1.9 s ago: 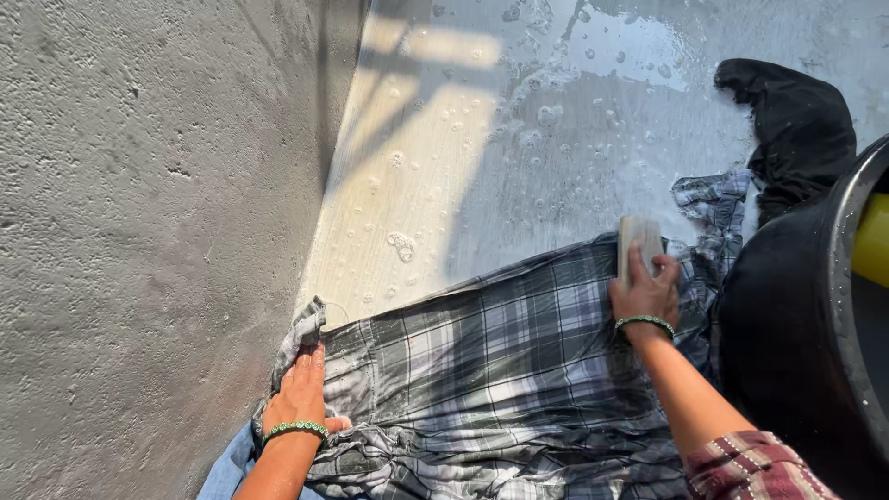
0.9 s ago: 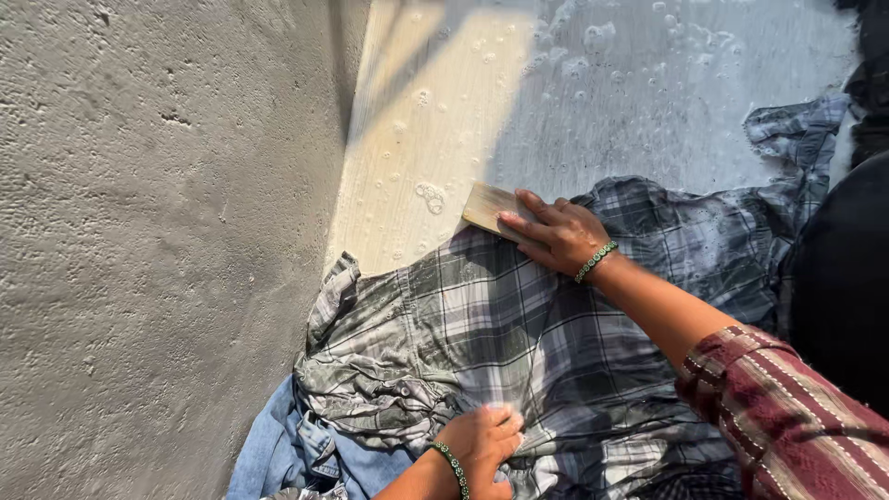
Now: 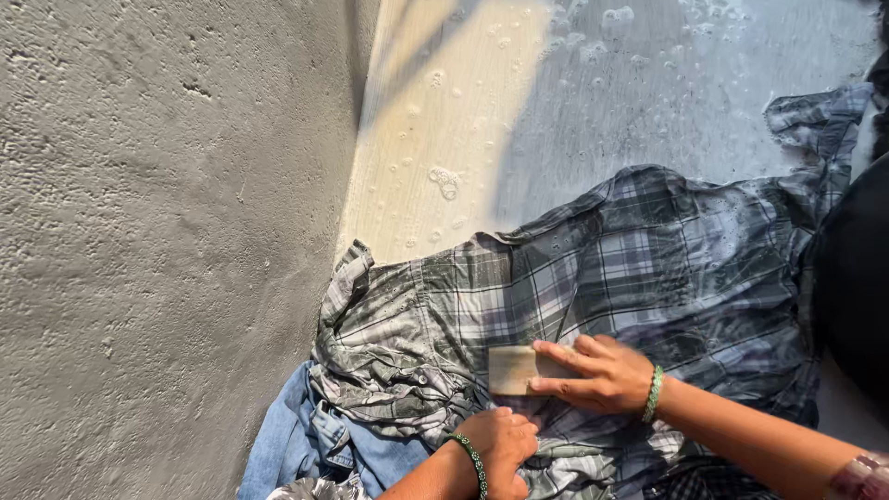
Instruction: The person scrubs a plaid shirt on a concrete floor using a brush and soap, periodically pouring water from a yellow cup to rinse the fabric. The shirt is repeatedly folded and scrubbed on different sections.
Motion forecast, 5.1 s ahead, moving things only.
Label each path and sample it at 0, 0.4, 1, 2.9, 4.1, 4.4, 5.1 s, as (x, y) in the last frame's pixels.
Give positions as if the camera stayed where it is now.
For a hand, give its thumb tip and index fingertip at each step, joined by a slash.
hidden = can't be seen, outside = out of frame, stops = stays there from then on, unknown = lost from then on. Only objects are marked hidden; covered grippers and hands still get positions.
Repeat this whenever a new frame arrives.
grey and white plaid shirt: (569, 319) (553, 322) (562, 318) (628, 360) stops
wooden scrub brush with red bristles: (535, 371) (504, 319) (529, 384) (590, 434) stops
left hand: (520, 486)/(526, 449) (504, 468)/(504, 443) (505, 477)/(509, 456) (421, 361)/(427, 325) (503, 253)/(490, 224) (516, 268)/(481, 233) (501, 280)/(468, 238)
right hand: (549, 387)/(513, 385) (519, 357)/(495, 332) (554, 385)/(521, 375) (861, 357)/(840, 335) outside outside (582, 449)/(578, 443)

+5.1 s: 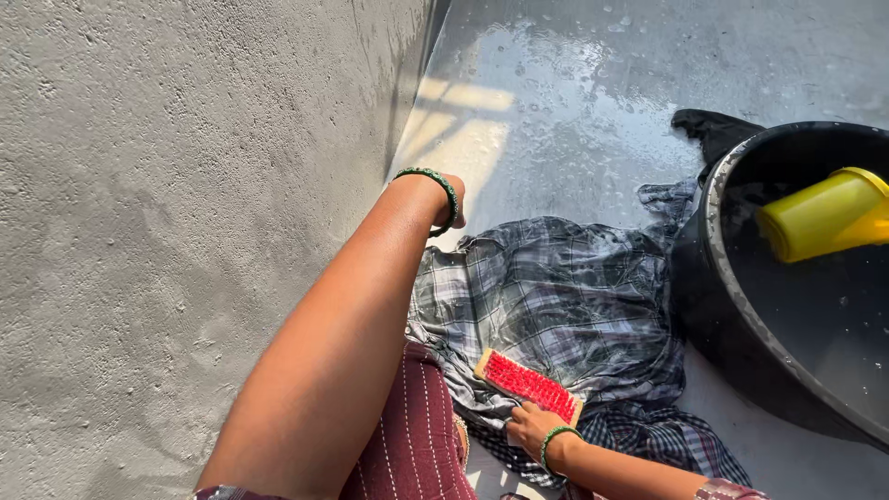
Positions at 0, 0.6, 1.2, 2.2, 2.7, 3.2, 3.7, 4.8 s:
grey and white plaid shirt: (542, 312) (542, 312) (542, 312) (499, 348) (517, 330) stops
white ridged soap bar: hidden hidden (506, 411) (592, 298) (479, 277) (458, 287) (446, 306) (485, 287)
left hand: (455, 231)/(440, 217) (461, 238)/(456, 208) (465, 235)/(464, 207) (433, 345)/(441, 306) (405, 353)/(415, 326) (392, 353)/(407, 329) (391, 353)/(406, 328) (383, 354)/(402, 331)
right hand: (519, 437)/(516, 434) (517, 450)/(517, 438) (511, 426)/(501, 397) (581, 307)/(591, 289) (479, 302)/(467, 284) (462, 311)/(451, 293) (460, 326)/(444, 310) (480, 305)/(475, 286)

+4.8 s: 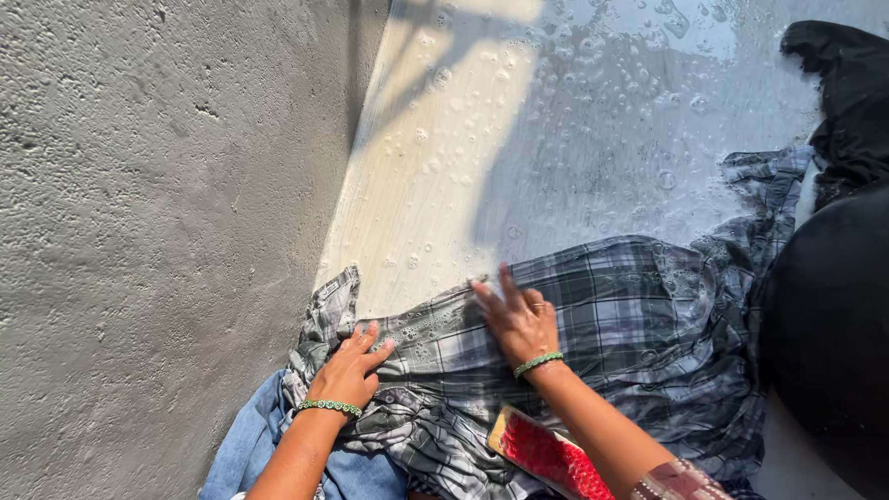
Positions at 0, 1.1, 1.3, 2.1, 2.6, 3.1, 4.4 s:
grey and white plaid shirt: (542, 361) (528, 365) (525, 375) (520, 370) (537, 357) (548, 357) (557, 357)
wooden scrub brush with red bristles: (553, 457) (553, 457) (532, 465) (567, 320) (455, 315) (496, 293) (541, 273)
white ridged soap bar: (500, 296) (641, 416) (667, 414) stops
left hand: (369, 381)/(393, 347) (387, 368)/(396, 338) (399, 356)/(377, 318) (417, 385)/(414, 345) (394, 391)/(400, 355) (370, 393)/(379, 365) (359, 390)/(378, 361)
right hand: (494, 314)/(487, 288) (580, 458)/(578, 411) outside/(541, 425) (562, 358)/(567, 324) (461, 356)/(455, 316) (481, 330)/(479, 294) (537, 314)/(525, 283)

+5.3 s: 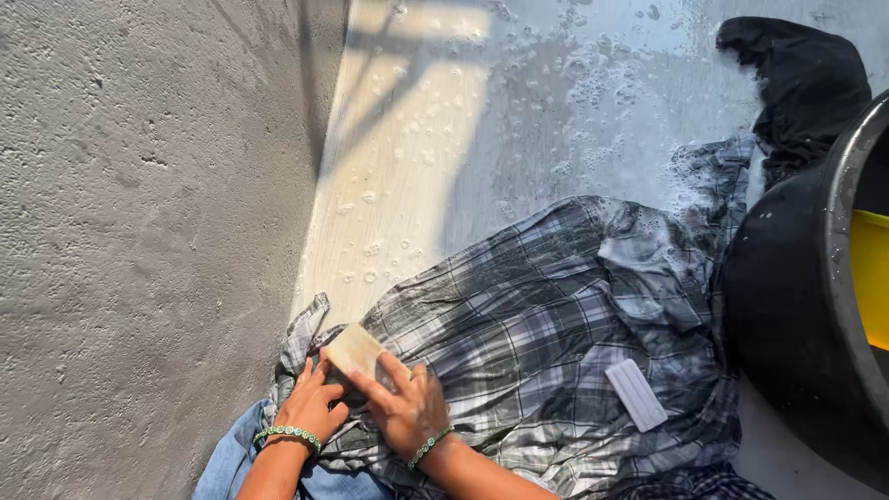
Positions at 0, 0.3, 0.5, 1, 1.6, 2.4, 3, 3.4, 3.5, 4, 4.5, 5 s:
grey and white plaid shirt: (521, 347) (516, 343) (532, 343) (531, 343) (530, 367) (518, 368) (527, 366) (522, 338) (530, 364) (514, 351) (511, 344) (506, 347)
wooden scrub brush with red bristles: (369, 364) (672, 211) (420, 306) (451, 287) (415, 321) (581, 206) (547, 167) (519, 205) (556, 179) (513, 249) (487, 226) (465, 245)
left hand: (345, 404)/(359, 376) (342, 406)/(360, 372) (346, 401)/(359, 375) (341, 400)/(357, 372) (350, 402)/(361, 369) (369, 400)/(372, 378) outside/(502, 486) outside/(497, 483) outside/(499, 489) outside/(492, 475) outside/(486, 497) outside/(492, 493)
right hand: (401, 367)/(386, 337) (620, 241)/(629, 208) (433, 337)/(422, 309) (458, 327)/(451, 297) (437, 342)/(423, 310) (563, 245)/(557, 211) (545, 207)/(533, 169) (541, 251)/(524, 226) (551, 222)/(540, 182) (529, 276)/(506, 254) (510, 268)/(485, 243) (492, 284)/(461, 270)

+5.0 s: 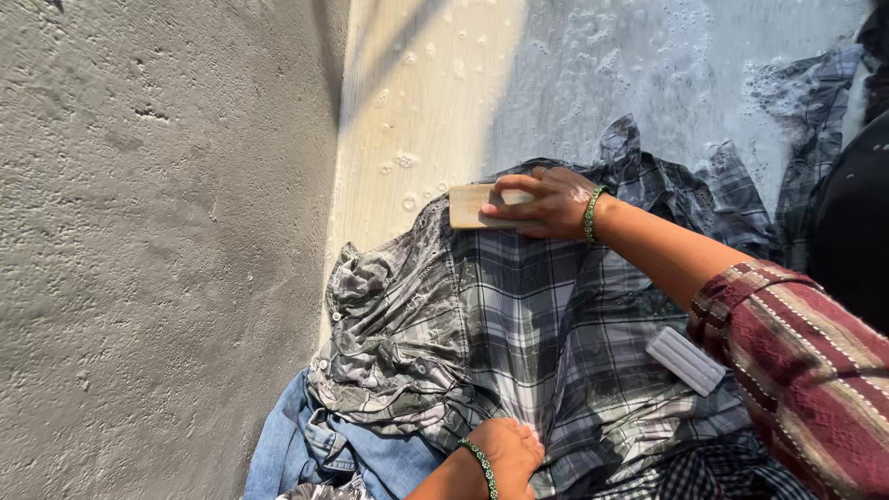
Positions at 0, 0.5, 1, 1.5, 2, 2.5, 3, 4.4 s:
grey and white plaid shirt: (542, 312) (554, 301) (553, 299) (553, 291) (548, 300) (542, 298) (526, 300) (488, 310)
wooden scrub brush with red bristles: (496, 207) (486, 181) (575, 182) (569, 243) (536, 275) (721, 302) (728, 339) (584, 238)
left hand: (527, 490)/(532, 457) (532, 490)/(540, 456) (530, 471)/(538, 450) (520, 467)/(528, 445) (526, 455)/(535, 443) (531, 368)/(541, 361) (482, 259)/(481, 255) (459, 382)/(440, 390)
right hand: (526, 248)/(493, 233) (510, 219)/(488, 188) (601, 220)/(588, 191) (601, 264)/(578, 238) (560, 304)/(532, 284) (691, 327)/(721, 286) (698, 349)/(748, 323) (589, 271)/(582, 235)

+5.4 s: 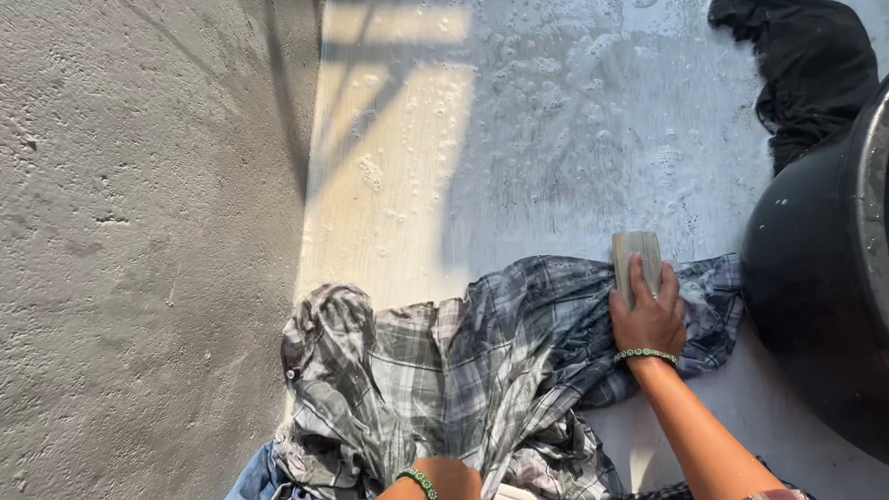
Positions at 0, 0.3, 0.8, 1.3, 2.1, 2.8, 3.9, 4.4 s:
grey and white plaid shirt: (465, 382) (467, 370) (489, 391) (499, 376) (492, 384) (500, 382) (488, 386) (499, 385)
wooden scrub brush with red bristles: (638, 274) (614, 219) (394, 360) (395, 362) (646, 283) (438, 338) (542, 442) (542, 442)
left hand: (499, 481)/(448, 458) (431, 349)/(407, 290) (395, 422)/(358, 348) (367, 422)/(329, 352) (362, 426)/(326, 346) (364, 421)/(338, 337) (384, 373)/(392, 359) (345, 355)/(353, 338)
right hand: (616, 292)/(638, 252) (594, 265)/(607, 220) (428, 383)/(421, 340) (413, 393)/(405, 351) (595, 301)/(602, 261) (439, 376)/(441, 335) (463, 350)/(442, 337) (645, 326)/(641, 321)

